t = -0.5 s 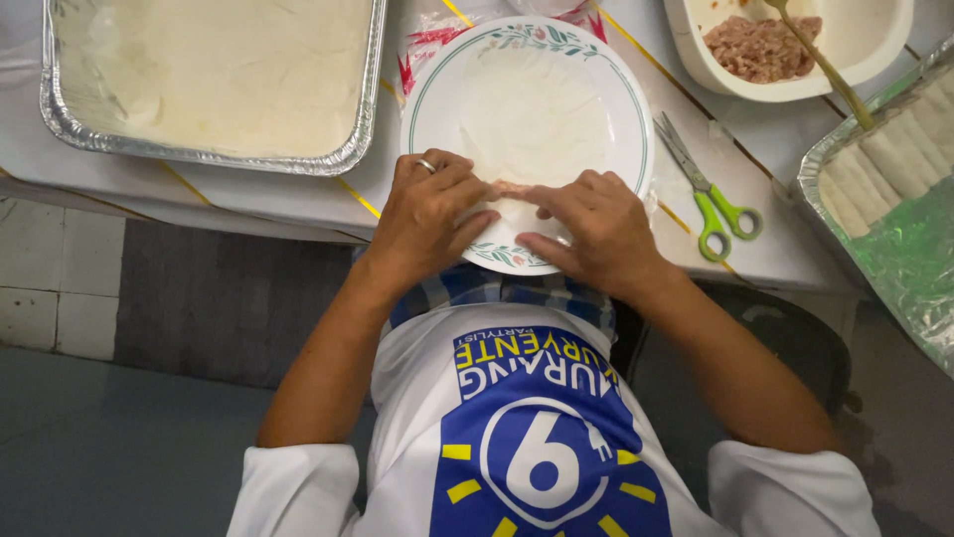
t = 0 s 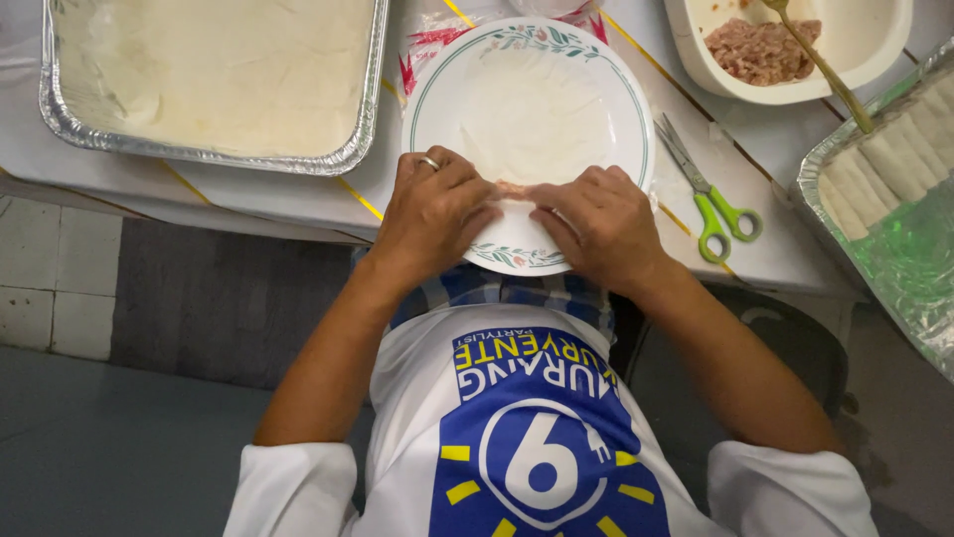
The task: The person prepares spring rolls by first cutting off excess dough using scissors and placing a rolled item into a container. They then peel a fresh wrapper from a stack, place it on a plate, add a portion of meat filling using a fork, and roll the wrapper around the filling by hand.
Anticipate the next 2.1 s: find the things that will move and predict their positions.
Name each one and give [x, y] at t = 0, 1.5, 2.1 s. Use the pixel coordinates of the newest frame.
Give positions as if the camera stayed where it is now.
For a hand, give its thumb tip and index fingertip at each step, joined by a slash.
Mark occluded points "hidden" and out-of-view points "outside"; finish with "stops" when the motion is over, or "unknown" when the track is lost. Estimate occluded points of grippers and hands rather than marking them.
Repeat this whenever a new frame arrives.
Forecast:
left hand: [494, 207]/[492, 200] [486, 169]/[497, 166] [519, 180]/[514, 183]
right hand: [536, 206]/[531, 191] [557, 189]/[546, 178] [532, 193]/[525, 182]

